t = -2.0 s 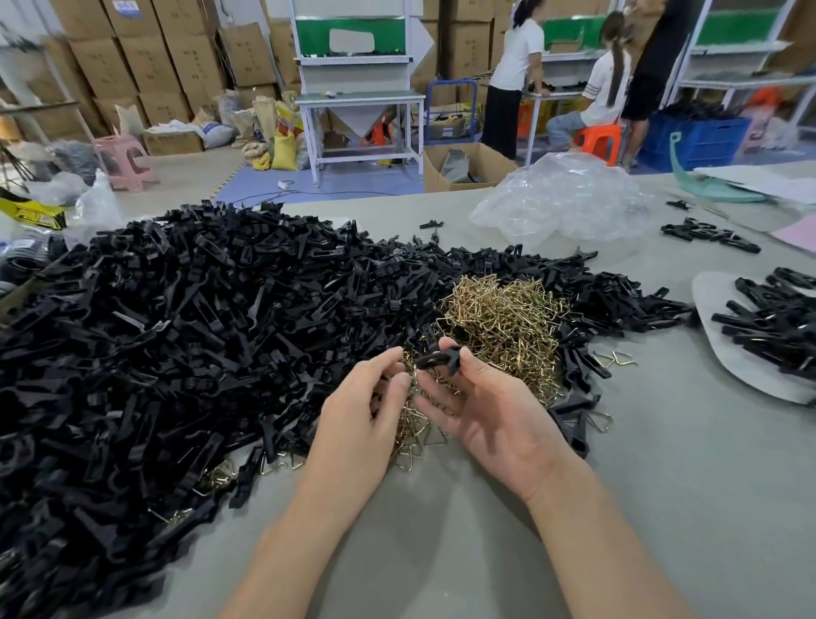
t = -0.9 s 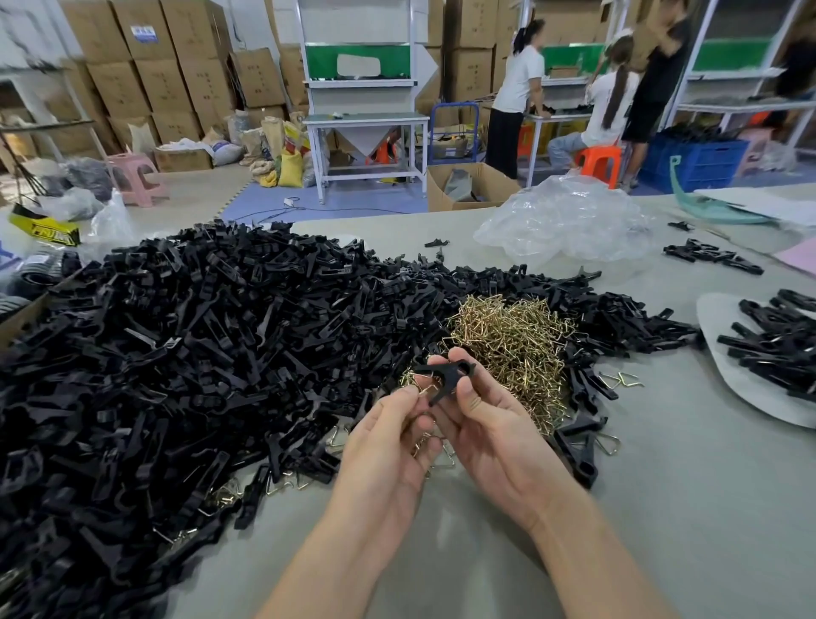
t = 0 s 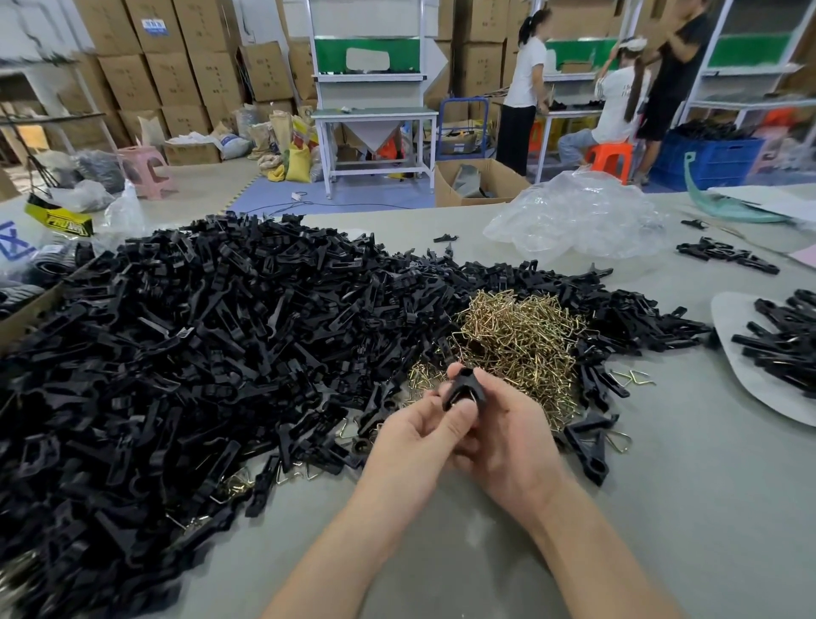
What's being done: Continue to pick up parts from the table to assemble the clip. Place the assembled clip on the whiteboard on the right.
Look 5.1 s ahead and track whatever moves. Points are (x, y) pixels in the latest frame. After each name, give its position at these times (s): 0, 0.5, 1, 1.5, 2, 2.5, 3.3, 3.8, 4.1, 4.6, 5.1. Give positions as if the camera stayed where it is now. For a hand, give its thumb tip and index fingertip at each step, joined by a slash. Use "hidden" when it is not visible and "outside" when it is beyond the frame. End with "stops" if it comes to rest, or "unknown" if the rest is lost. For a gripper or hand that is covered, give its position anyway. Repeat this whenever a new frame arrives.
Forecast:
black plastic clip: (464, 388) (477, 405) (467, 402) (467, 396) (598, 372) hidden hidden hidden hidden hidden hidden
left hand: (478, 409)/(480, 422) (466, 422)/(470, 405) (442, 432)/(471, 430) (461, 409)/(472, 393) (622, 391)/(596, 373) outside (383, 410)/(366, 369) (360, 415)/(360, 393) (346, 391)/(345, 367) (310, 378)/(312, 343) (382, 402)/(382, 363)
right hand: (469, 368)/(442, 372) (472, 377)/(463, 393) (469, 375)/(452, 393) (477, 368)/(450, 384) (626, 362)/(598, 348) outside (422, 402)/(412, 360) (402, 405)/(395, 379) (409, 399)/(397, 370) (356, 376)/(359, 368) (410, 404)/(420, 391)

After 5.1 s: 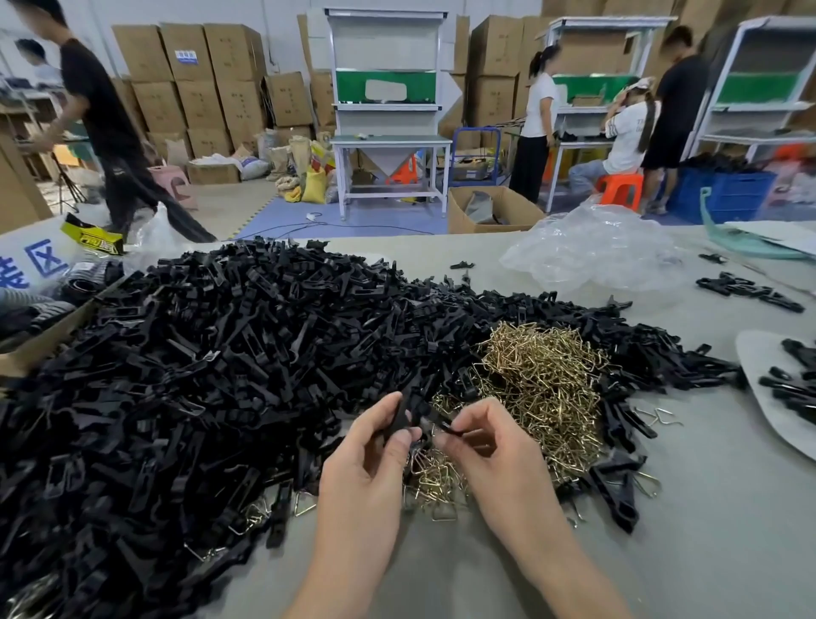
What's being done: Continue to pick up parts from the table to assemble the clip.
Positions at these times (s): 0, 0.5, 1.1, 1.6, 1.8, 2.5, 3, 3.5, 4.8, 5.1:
black plastic clip: (400, 419) (422, 434) (418, 425) (421, 418) (423, 419) (442, 437) (565, 390) (552, 391) (479, 423) (470, 429)
left hand: (406, 435)/(407, 395) (400, 440)/(424, 427) (411, 432)/(407, 388) (403, 431)/(412, 400) (409, 432)/(417, 401) (415, 438)/(427, 419) (512, 348)/(503, 319) (507, 349)/(501, 352) (487, 452)/(506, 477) (477, 440)/(498, 476)
right hand: (434, 438)/(445, 425) (434, 442)/(429, 412) (428, 438)/(425, 423) (429, 435)/(427, 410) (430, 436)/(427, 409) (439, 428)/(421, 408) (581, 388)/(558, 379) (568, 390)/(547, 377) (486, 406)/(454, 401) (476, 413)/(450, 404)

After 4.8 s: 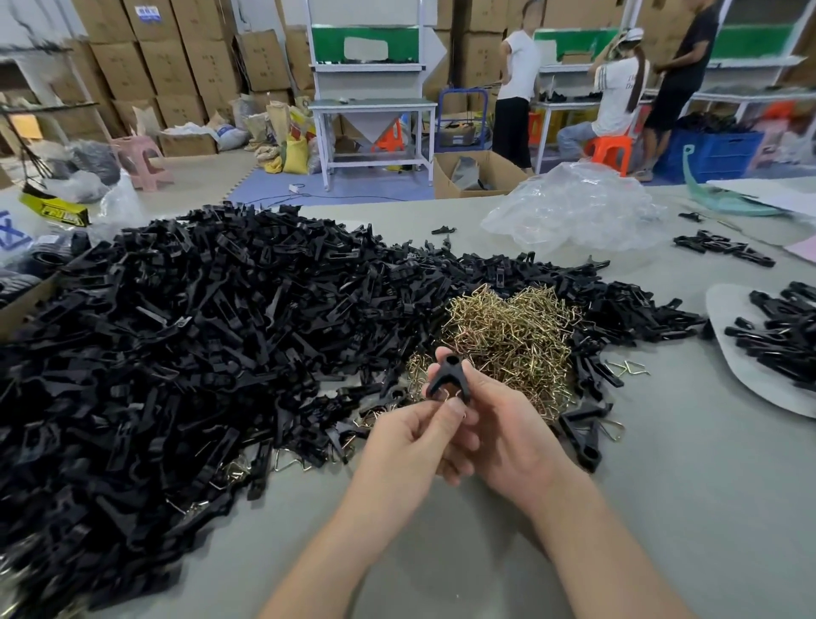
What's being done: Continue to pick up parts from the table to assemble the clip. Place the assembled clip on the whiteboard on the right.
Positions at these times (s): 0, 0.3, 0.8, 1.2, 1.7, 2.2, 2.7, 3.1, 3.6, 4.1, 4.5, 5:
black plastic clip: (449, 376) (439, 382) (446, 380) (464, 397) (454, 399) (452, 388) (449, 380) (439, 378) (466, 383) outside hidden hidden
left hand: (457, 403)/(475, 426) (446, 392)/(466, 425) (443, 405)/(461, 416) (460, 415)/(463, 379) (438, 422)/(456, 382) (445, 396)/(464, 387) (472, 407)/(445, 367) (458, 405)/(436, 381) (484, 413)/(460, 390) outside/(756, 243) (575, 382)/(570, 337) (379, 398)/(365, 370)
right hand: (456, 360)/(425, 357) (446, 367)/(419, 359) (456, 365)/(425, 361) (460, 371)/(451, 376) (458, 374)/(439, 380) (470, 363)/(446, 362) (466, 359)/(444, 345) (450, 373)/(437, 344) (475, 378)/(468, 354) outside (676, 368)/(696, 330) (423, 390)/(411, 354)

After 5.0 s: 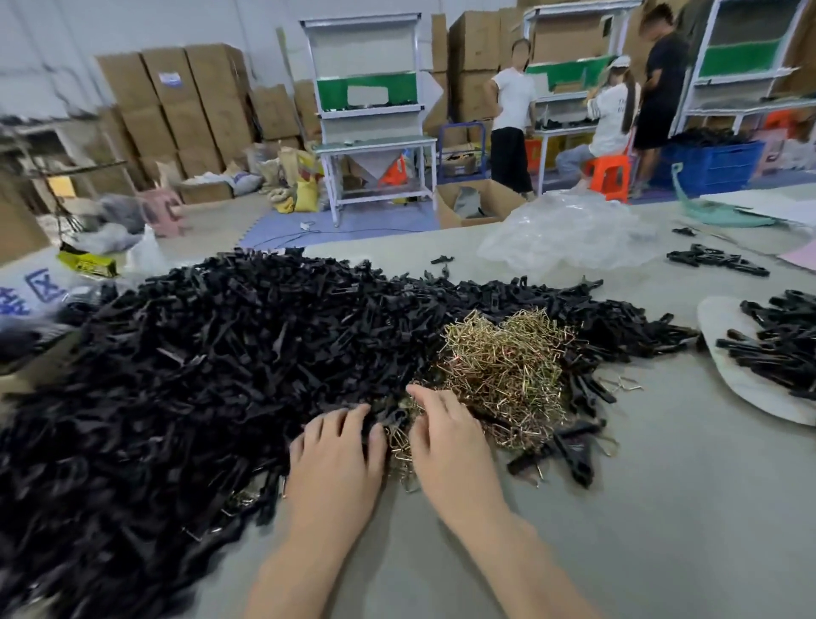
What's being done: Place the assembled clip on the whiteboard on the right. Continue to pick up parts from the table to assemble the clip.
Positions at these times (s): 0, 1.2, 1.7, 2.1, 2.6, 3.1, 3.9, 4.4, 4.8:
black plastic clip: hidden (355, 385) (383, 388) (398, 394) (386, 398) (393, 395) (394, 395) (399, 387) (400, 383)
left hand: (377, 423)/(364, 397) (355, 395)/(352, 372) (360, 397)/(362, 382) (359, 398)/(376, 385) (368, 403)/(364, 375) (378, 405)/(383, 388) (381, 408)/(385, 397) (394, 416)/(390, 393) (393, 417)/(401, 398)
right hand: (418, 414)/(406, 380) (388, 408)/(380, 382) (413, 384)/(410, 375) (412, 390)/(407, 367) (398, 401)/(389, 381) (400, 400)/(392, 378) (401, 401)/(395, 381) (398, 406)/(403, 375) (395, 407)/(384, 391)

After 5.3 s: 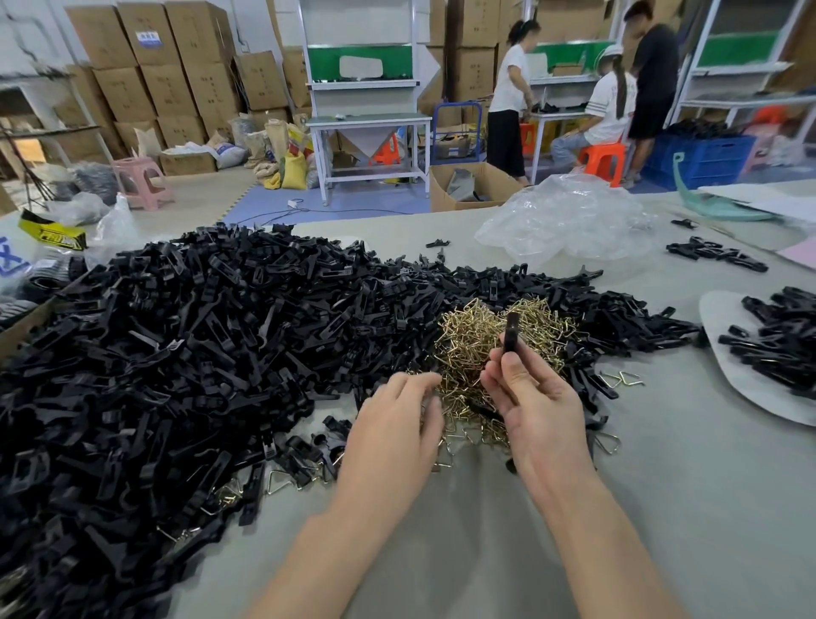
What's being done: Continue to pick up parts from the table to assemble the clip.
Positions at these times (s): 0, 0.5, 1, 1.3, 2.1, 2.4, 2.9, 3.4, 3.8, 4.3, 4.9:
black plastic clip: (511, 336) (512, 335) (513, 338) (506, 332) (435, 362) (441, 359) (414, 382) (395, 403) (393, 411) (391, 412) (381, 426)
brass wire spring: hidden hidden hidden (446, 353) (398, 369) (412, 374) (372, 392) (380, 407) (381, 417) (377, 422) hidden
left hand: (440, 395)/(442, 370) (455, 348)/(452, 349) (478, 350)/(464, 341) (441, 342)/(438, 355) (380, 368)/(393, 367) (398, 370)/(410, 372) (362, 393)/(364, 379) (367, 397)/(376, 404) (376, 406)/(387, 411) (371, 407)/(401, 389) (366, 420)/(395, 409)
right hand: (504, 360)/(501, 336) (521, 352)/(504, 346) (522, 353)/(502, 346) (511, 351)/(492, 344) (438, 374)/(414, 372) (445, 369)/(418, 366) (421, 395)/(413, 372) (403, 412)/(394, 383) (406, 416)/(393, 389) (415, 414)/(394, 390) (406, 427)/(385, 399)

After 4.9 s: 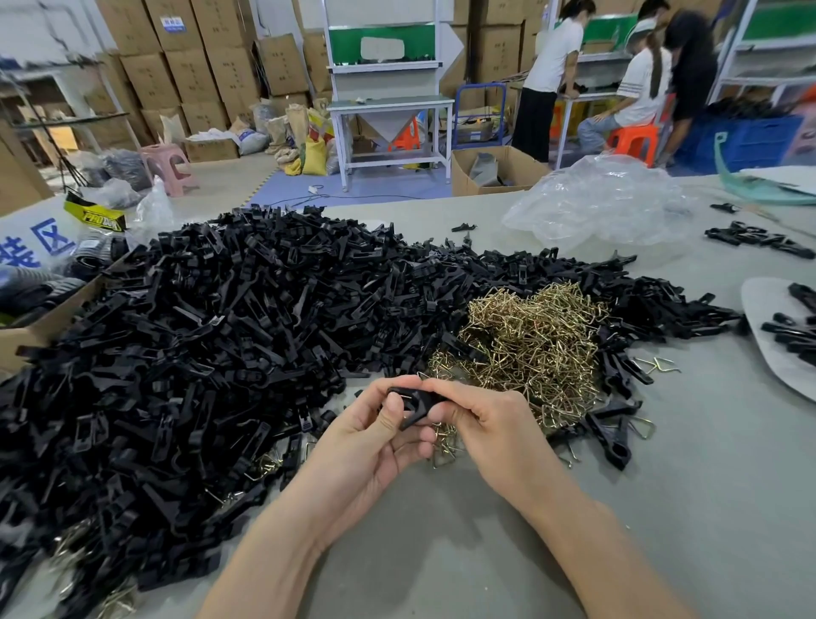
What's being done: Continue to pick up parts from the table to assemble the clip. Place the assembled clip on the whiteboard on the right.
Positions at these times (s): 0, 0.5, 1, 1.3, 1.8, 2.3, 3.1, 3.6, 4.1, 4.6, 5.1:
black plastic clip: (414, 403) (413, 415) (434, 387) (428, 392) (605, 376) (789, 326) hidden hidden hidden hidden hidden
black plastic clip half: hidden hidden hidden hidden hidden hidden hidden hidden hidden (426, 360) (454, 367)
left hand: (401, 396)/(429, 386) (407, 411)/(424, 400) (433, 402)/(425, 371) (435, 410)/(425, 373) (606, 407)/(585, 375) (808, 353)/(768, 306) (404, 400)/(394, 387) (382, 386)/(391, 381) (427, 363)/(405, 343) (435, 371)/(427, 350) (421, 373)/(425, 337)
right hand: (438, 405)/(418, 377) (434, 413)/(407, 386) (436, 409)/(430, 385) (436, 417)/(429, 393) (614, 389)/(602, 357) outside (440, 393)/(427, 369) (443, 396)/(425, 385) (477, 376)/(455, 357) (430, 371)/(425, 344) (459, 355)/(447, 341)

